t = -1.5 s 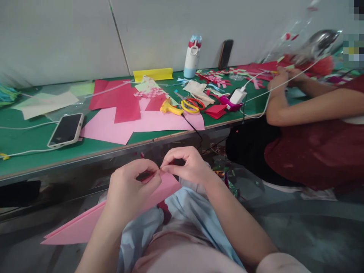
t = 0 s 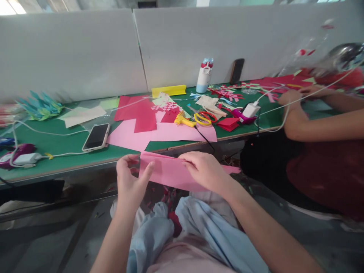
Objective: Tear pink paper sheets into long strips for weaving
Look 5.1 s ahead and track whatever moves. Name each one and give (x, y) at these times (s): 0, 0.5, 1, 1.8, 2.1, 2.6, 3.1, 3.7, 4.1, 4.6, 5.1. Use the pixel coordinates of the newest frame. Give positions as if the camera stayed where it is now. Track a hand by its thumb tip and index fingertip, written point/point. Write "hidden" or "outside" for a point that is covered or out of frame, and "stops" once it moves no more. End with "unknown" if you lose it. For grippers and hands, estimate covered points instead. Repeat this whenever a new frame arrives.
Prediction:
creased pink paper sheet: (176, 172) (177, 194) (171, 206) (161, 212) (160, 207) (153, 207) (150, 200) (152, 201) (165, 194) (170, 198) (167, 206)
left hand: (152, 161)/(139, 155) (155, 180)/(154, 181) (154, 190)/(151, 191) (134, 196)/(129, 197) (127, 197)/(121, 196) (117, 200)/(109, 199) (116, 201)/(107, 197) (120, 197)/(113, 195) (151, 186)/(149, 185) (155, 181)/(154, 183) (134, 184)/(131, 184)
right hand: (185, 162)/(177, 162) (169, 178)/(167, 180) (167, 185)/(165, 190) (183, 183)/(181, 188) (189, 181)/(186, 186) (198, 178)/(195, 183) (202, 176)/(197, 177) (200, 171)/(196, 172) (173, 181)/(172, 182) (172, 182)/(171, 185) (195, 180)/(194, 183)

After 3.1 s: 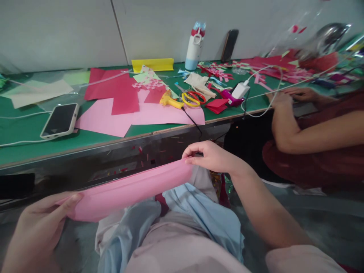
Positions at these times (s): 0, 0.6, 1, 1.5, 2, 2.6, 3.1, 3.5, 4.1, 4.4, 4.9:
creased pink paper sheet: (130, 191) (133, 191) (149, 181) (154, 185) (151, 193) (152, 187) (149, 169) (132, 169) (137, 205) (121, 180) (140, 132)
left hand: (89, 196)/(77, 192) (94, 190)/(86, 189) (132, 174)/(130, 174) (136, 170)/(136, 171) (112, 175)/(109, 174) (105, 173)/(97, 178) (108, 163)/(115, 166) (88, 158)/(90, 161) (97, 151)/(105, 148) (102, 138)/(110, 139) (95, 76)/(108, 86)
right hand: (187, 161)/(183, 162) (186, 156)/(182, 157) (157, 167)/(156, 168) (157, 169)/(156, 172) (181, 164)/(180, 168) (191, 159)/(193, 164) (185, 159)/(180, 161) (181, 175)/(178, 179) (144, 150)/(136, 149) (86, 124)/(93, 95) (101, 70)/(123, 71)

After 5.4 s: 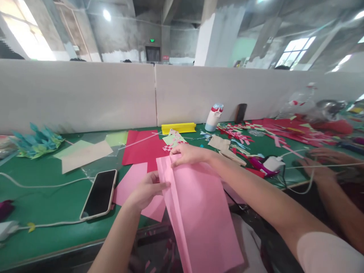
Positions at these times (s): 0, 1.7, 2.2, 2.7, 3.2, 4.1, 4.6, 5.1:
creased pink paper sheet: (199, 212) (193, 197) (182, 212) (190, 204) (188, 212) (182, 207) (182, 210) (178, 210)
left hand: (172, 184)/(172, 178) (174, 189)/(170, 196) (167, 178)/(165, 186) (168, 177)/(166, 178) (164, 175)/(163, 177) (161, 173)/(160, 176) (164, 173)/(162, 173) (163, 171)/(161, 172)
right hand: (171, 168)/(179, 161) (178, 155)/(182, 154) (170, 168)/(180, 163) (170, 171)/(170, 172) (166, 178)/(168, 178) (164, 176)/(165, 178) (167, 176)/(168, 177) (165, 175)/(166, 174)

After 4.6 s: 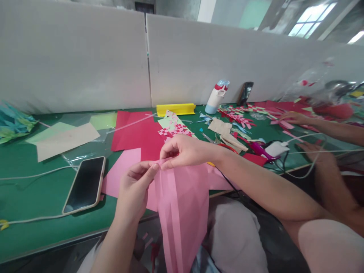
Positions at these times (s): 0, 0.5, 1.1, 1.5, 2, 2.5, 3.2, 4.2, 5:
creased pink paper sheet: (182, 209) (177, 209) (176, 209) (178, 212) (176, 212) (177, 212) (175, 212) (171, 213) (167, 214)

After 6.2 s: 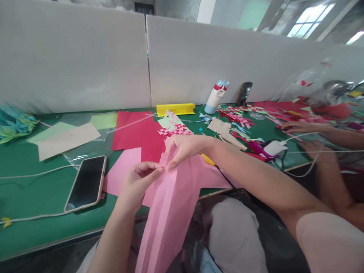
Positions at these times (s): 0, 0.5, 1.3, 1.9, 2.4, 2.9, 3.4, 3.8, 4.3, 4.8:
creased pink paper sheet: (169, 208) (168, 208) (170, 208) (175, 208) (182, 202) (179, 197) (178, 197) (175, 200) (172, 199) (176, 196)
left hand: (165, 168)/(160, 167) (165, 167)/(162, 168) (163, 169)/(160, 168) (164, 171)/(160, 172) (160, 164)/(156, 165) (158, 161)/(155, 162) (156, 162)/(153, 162) (157, 163)/(155, 164) (158, 163)/(155, 166) (160, 167)/(157, 169)
right hand: (171, 172)/(168, 170) (170, 173)/(166, 171) (171, 172)/(168, 168) (171, 172)/(166, 166) (172, 141)/(167, 137) (167, 165)/(169, 157) (165, 163)/(164, 157) (159, 165)/(160, 157) (161, 168)/(160, 162) (161, 167)/(162, 165)

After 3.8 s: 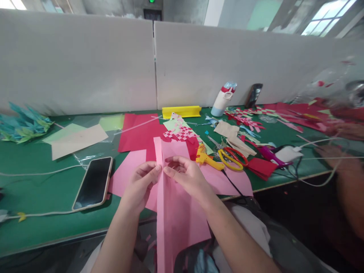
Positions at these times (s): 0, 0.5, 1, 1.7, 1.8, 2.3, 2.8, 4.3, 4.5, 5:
creased pink paper sheet: (179, 206) (175, 205) (179, 202) (178, 201) (176, 201) (175, 201) (174, 199) (174, 197) stops
right hand: (163, 169)/(165, 161) (165, 173)/(165, 165) (165, 171)/(166, 169) (165, 168)/(165, 166) stops

